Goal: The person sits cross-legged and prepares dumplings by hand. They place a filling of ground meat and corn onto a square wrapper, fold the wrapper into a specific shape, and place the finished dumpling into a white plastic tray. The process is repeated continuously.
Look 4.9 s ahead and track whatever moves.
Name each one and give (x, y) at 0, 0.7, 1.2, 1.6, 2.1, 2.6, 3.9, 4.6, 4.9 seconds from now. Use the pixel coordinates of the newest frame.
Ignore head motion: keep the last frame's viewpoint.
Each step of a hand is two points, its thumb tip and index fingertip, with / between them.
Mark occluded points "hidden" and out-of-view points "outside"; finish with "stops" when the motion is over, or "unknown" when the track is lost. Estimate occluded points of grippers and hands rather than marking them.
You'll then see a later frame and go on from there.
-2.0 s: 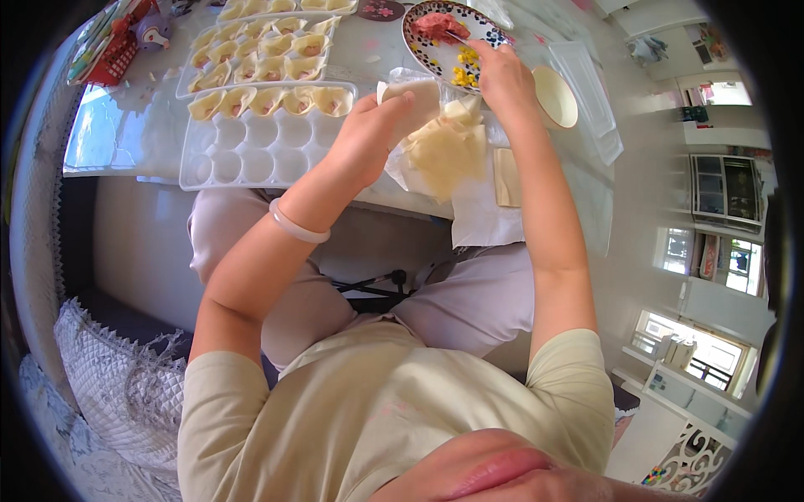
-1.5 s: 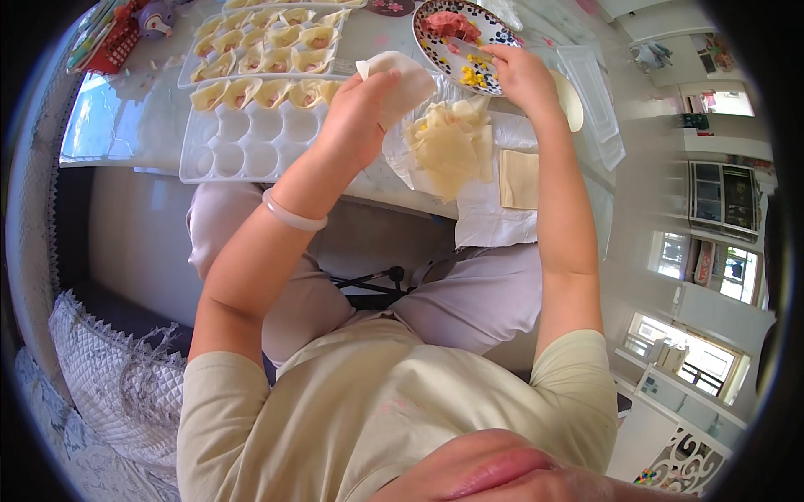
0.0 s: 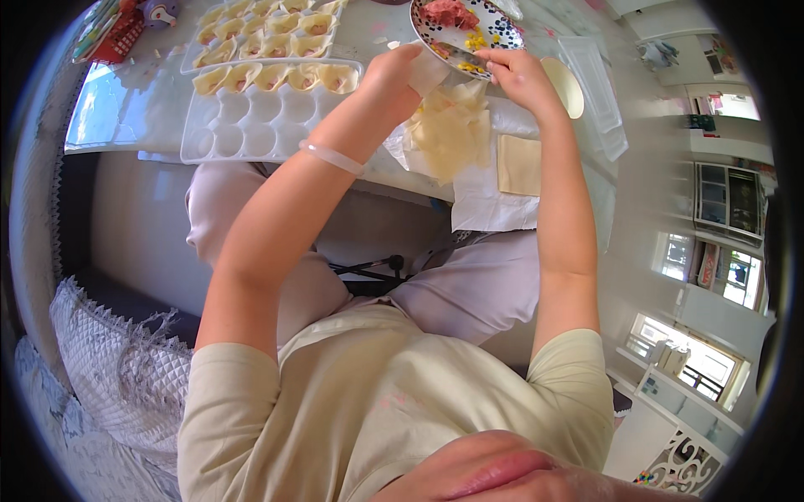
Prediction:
flat metal filling spatula: (459, 54) (448, 59) (426, 62) (444, 67) (443, 17) (436, 30) (378, 59) (560, 95) (569, 84)
square dumpling wrapper: (426, 70) (421, 67) (423, 57) (392, 44) (364, 44) (366, 46) (376, 50) (402, 69) (412, 79)
left hand: (415, 45)/(428, 49) (395, 42)/(417, 44) (387, 38)/(421, 32) (359, 33)/(390, 25) (335, 25)/(362, 20) (337, 28)/(366, 24) (345, 33)/(381, 27) (384, 37)/(413, 42) (387, 36)/(435, 52)
right hand: (490, 63)/(478, 51) (480, 81)/(465, 67) (465, 102)/(449, 76) (480, 105)/(466, 80) (470, 37)/(457, 24) (462, 39)/(453, 31) (420, 99)/(402, 72) (577, 112)/(575, 103) (580, 110)/(582, 95)

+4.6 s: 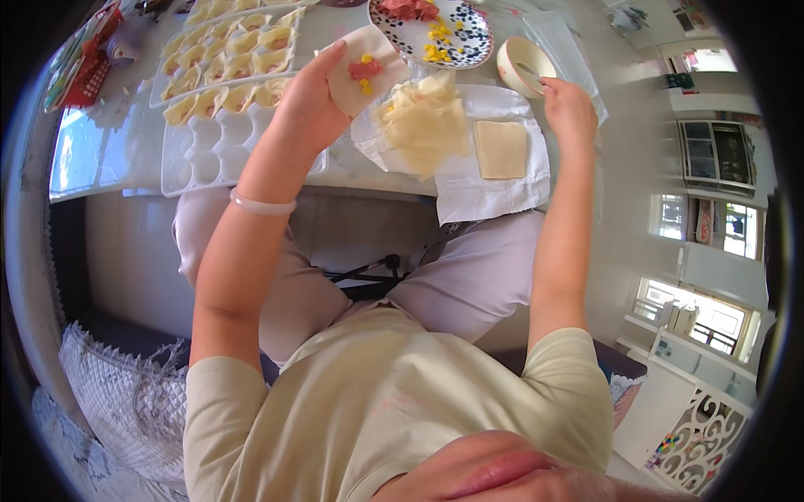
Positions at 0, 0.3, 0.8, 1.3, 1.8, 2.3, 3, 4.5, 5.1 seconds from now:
flat metal filling spatula: (531, 73) (538, 61) (438, 54) (430, 126) (451, 88) (460, 77) (475, 61) (530, 73) (530, 63)
square dumpling wrapper: (366, 70) (377, 79) (390, 89) (396, 100) (408, 102) (415, 104) (428, 93) (392, 101) (399, 112)
left hand: (343, 42)/(374, 41) (345, 41)/(397, 48) (339, 37)/(413, 54) (367, 64)/(410, 74) (428, 119)/(439, 123) (404, 91)/(410, 102) (421, 111)/(418, 100) (379, 75)/(394, 70) (384, 85)/(404, 85)
right hand: (551, 87)/(547, 79) (553, 85)/(552, 70) (469, 81)/(466, 59) (418, 123)/(419, 111) (425, 100)/(438, 93) (432, 105)/(437, 102) (438, 90)/(436, 95) (521, 71)/(525, 57) (549, 73)/(544, 68)

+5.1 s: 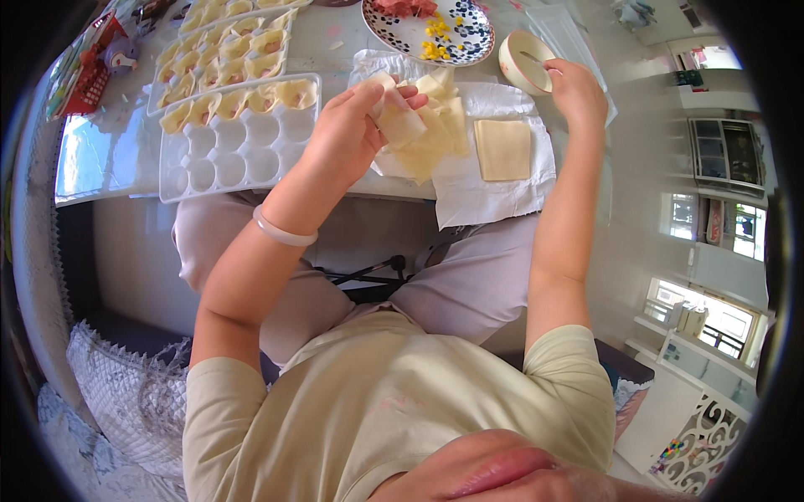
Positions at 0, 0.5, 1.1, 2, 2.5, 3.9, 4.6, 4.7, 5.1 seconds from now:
flat metal filling spatula: (535, 60) (559, 61) (427, 46) (439, 50) (429, 99) (466, 61) (490, 139) (489, 131) (533, 114)
square dumpling wrapper: (396, 113) (394, 100) (388, 90) (381, 83) (403, 95) (181, 140) (175, 149) stops
left hand: (379, 85)/(401, 85) (384, 92)/(400, 81) (374, 80)/(397, 66) (373, 80)/(386, 60) (385, 106)/(397, 90) (181, 140)/(176, 135) (369, 180)/(381, 164) (431, 197)/(441, 185) (501, 173)/(493, 153)
right hand: (555, 70)/(551, 65) (574, 75)/(574, 68) (435, 74)/(443, 55) (402, 90)/(410, 87) (408, 96)/(413, 89) (452, 83)/(450, 76) (490, 157)/(496, 155) (494, 153)/(498, 156) (521, 142)/(517, 150)

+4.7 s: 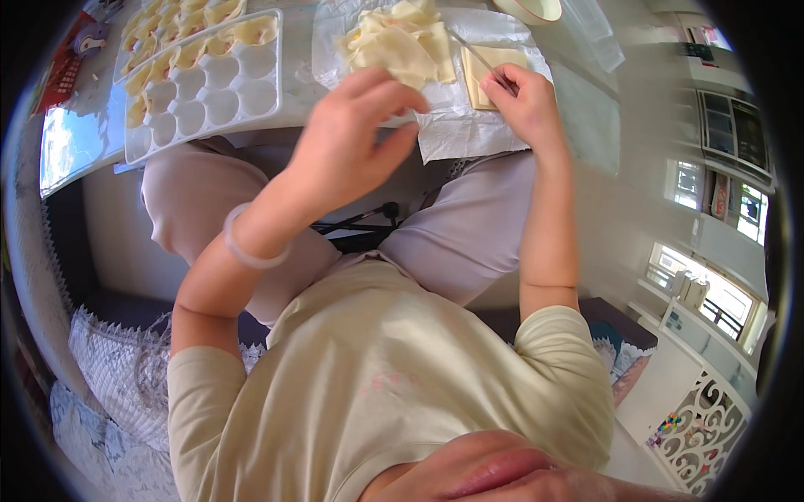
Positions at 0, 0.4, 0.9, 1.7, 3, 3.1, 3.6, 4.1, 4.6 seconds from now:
flat metal filling spatula: (479, 59) (528, 41) (507, 43) (516, 17) (490, 36) (492, 33) (528, 19) (549, 17) hidden
square dumpling wrapper: (492, 75) (497, 75) (492, 78) (455, 46) (456, 49) (456, 47) (436, 38) (460, 77) (396, 51)
square dumpling wrapper: hidden hidden hidden hidden hidden hidden (486, 55) (492, 67) (563, 65)
left hand: (407, 122)/(418, 107) (495, 102)/(484, 81) (483, 101)/(490, 73) (482, 87)/(466, 68) (458, 57)/(457, 59) (452, 54)/(453, 57) (388, 38)/(401, 29) (432, 37)/(452, 42) (361, 15)/(390, 11)
right hand: (486, 83)/(491, 87) (516, 70)/(512, 80) (498, 64)/(504, 65) (498, 34)/(494, 35) (472, 58)/(473, 59) (477, 53)/(475, 56) (522, 35)/(502, 31) (496, 44)/(500, 24) (598, 53)/(593, 47)

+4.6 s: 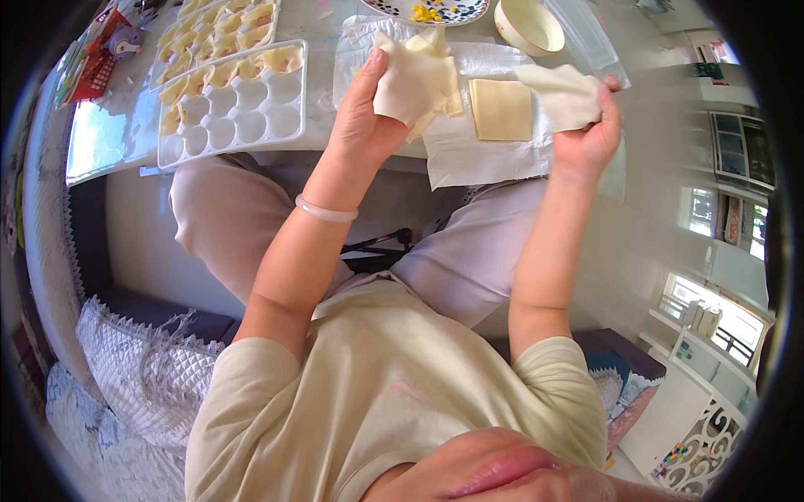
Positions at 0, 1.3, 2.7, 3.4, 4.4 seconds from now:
flat metal filling spatula: hidden hidden (367, 15) (325, 23) outside
square dumpling wrapper: (410, 84) (378, 37) (326, 32) (244, 20) (311, 27)
square dumpling wrapper: (562, 95) (480, 100) stops
left hand: (377, 50)/(405, 46) (349, 9)/(397, 8) (294, 17)/(328, 4) (210, 17)/outside (277, 17)/(308, 0)
right hand: (596, 81)/(592, 75) (446, 12)/outside (402, 15)/(383, 6) (358, 28)/(365, 28) (324, 21)/outside

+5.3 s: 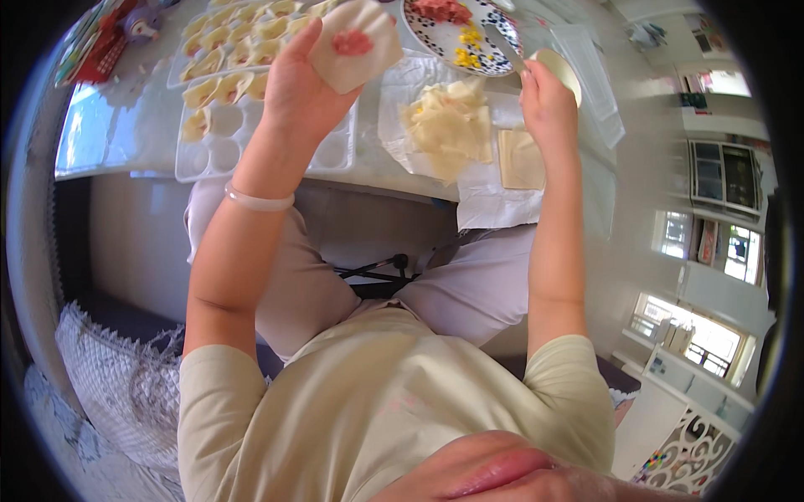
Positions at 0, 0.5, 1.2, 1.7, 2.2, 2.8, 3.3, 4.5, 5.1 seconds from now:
flat metal filling spatula: (504, 46) (481, 47) (466, 44) (438, 23) (386, 54) (389, 82) (554, 78) (388, 133) (451, 61)
square dumpling wrapper: (354, 45) (364, 62) (361, 62) (356, 56) (354, 58) (346, 53) (375, 75) (397, 82) (418, 92)
left hand: (319, 25)/(362, 18) (333, 34)/(375, 28) (335, 34)/(374, 30) (328, 32)/(366, 26) (320, 37)/(358, 29) (307, 38)/(345, 26) (354, 38)/(386, 35) (362, 52)/(414, 58) (428, 90)/(451, 93)
right hand: (519, 78)/(514, 69) (504, 60)/(503, 68) (479, 41)/(485, 58) (455, 31)/(459, 47) (421, 67)/(414, 55) (447, 125)/(427, 86) (571, 98)/(571, 95) (416, 121)/(420, 98) (443, 86)/(457, 84)

